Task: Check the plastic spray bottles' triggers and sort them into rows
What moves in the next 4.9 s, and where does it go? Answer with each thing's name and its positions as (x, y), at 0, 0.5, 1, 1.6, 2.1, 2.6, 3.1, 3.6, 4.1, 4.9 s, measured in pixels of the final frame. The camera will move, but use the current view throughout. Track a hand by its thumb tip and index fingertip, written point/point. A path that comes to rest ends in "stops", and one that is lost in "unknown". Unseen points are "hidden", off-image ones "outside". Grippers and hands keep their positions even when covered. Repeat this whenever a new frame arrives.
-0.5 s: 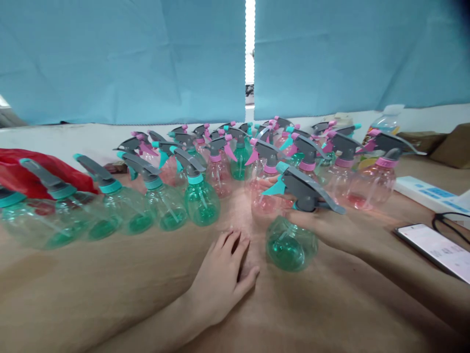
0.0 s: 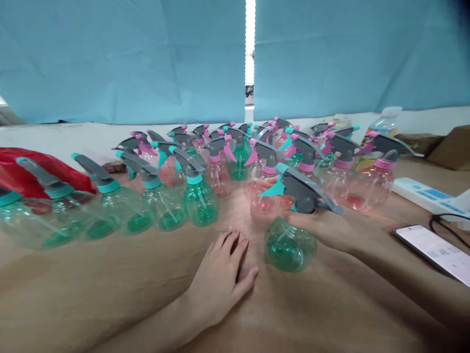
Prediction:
green spray bottle: (294, 223) (294, 222) (292, 224) (241, 204) (235, 192) (233, 188) stops
pink spray bottle: (266, 183) (266, 183) (266, 183) (266, 183) (266, 183) (266, 183) (266, 183) (266, 183) (270, 183) (318, 274)
left hand: (255, 269)/(250, 240) (254, 268)/(250, 240) (253, 269)/(249, 243) (240, 281)/(245, 255) (242, 287)/(252, 259) (243, 289)/(253, 262) (242, 289)/(254, 261) (240, 284)/(253, 261) (241, 276)/(253, 253) (314, 303)/(296, 241)
right hand: (285, 214)/(286, 217) (273, 204)/(276, 195) (297, 240)/(297, 209) (238, 211)/(248, 194) (231, 197)/(243, 190) (231, 194)/(242, 188) (237, 197)/(243, 177) (276, 189)/(282, 173) (263, 182)/(272, 176) unknown

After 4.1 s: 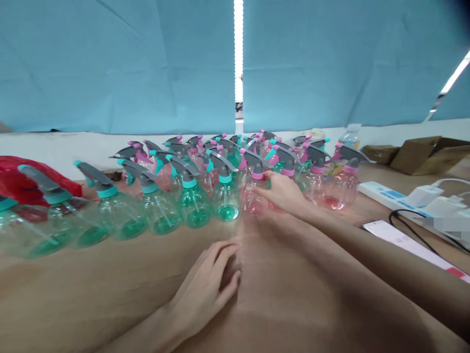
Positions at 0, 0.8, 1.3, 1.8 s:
pink spray bottle: (256, 186) (291, 255) (312, 260) (309, 233)
left hand: (233, 271)/(243, 249) (295, 287)/(279, 235) (325, 320)/(293, 244) (263, 283)/(261, 238)

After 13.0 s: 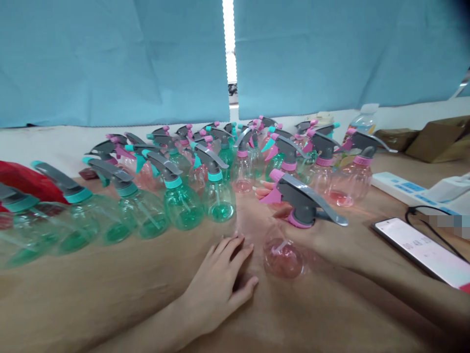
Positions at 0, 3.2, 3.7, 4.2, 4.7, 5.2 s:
pink spray bottle: (292, 232) (295, 229) (295, 227) (295, 226) (296, 228) (275, 209)
left hand: (253, 280)/(253, 249) (253, 280)/(255, 249) (250, 273)/(255, 249) stops
right hand: (281, 219)/(297, 227) (285, 215)/(281, 215) unknown

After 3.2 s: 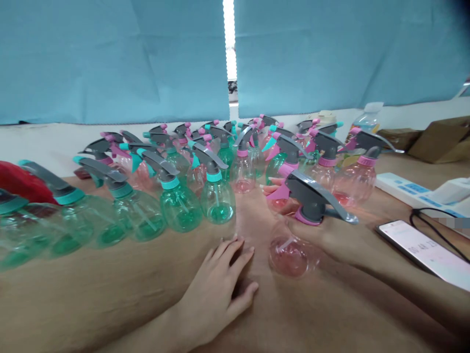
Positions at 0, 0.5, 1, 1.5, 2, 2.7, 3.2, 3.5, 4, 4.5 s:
pink spray bottle: (297, 232) (298, 231) (298, 230) (299, 232) (277, 211) (257, 193) (251, 184) stops
pink spray bottle: (285, 177) (285, 177) (285, 177) (285, 177) (285, 177) (285, 177) (285, 177) (285, 177) (285, 178) (319, 220)
left hand: (253, 285)/(256, 252) (250, 277)/(255, 253) (247, 277)/(254, 252) (248, 276)/(254, 252) (249, 275)/(253, 252) (248, 278)/(254, 255) (249, 279)/(254, 254) (247, 276)/(255, 253) (249, 268)/(256, 250) (266, 277)/(275, 258)

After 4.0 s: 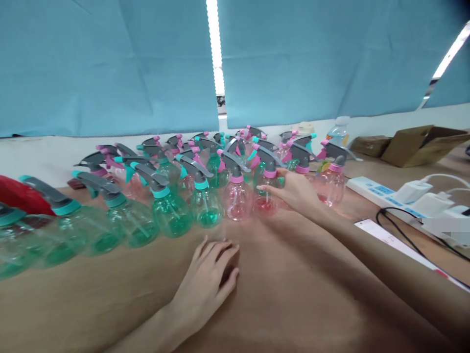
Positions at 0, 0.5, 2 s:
pink spray bottle: (268, 185) (292, 222) hidden
left hand: (234, 269)/(242, 252) (250, 276)/(258, 258) (256, 275)/(258, 247)
right hand: (261, 185)/(271, 177) (287, 221)/(292, 196) unknown

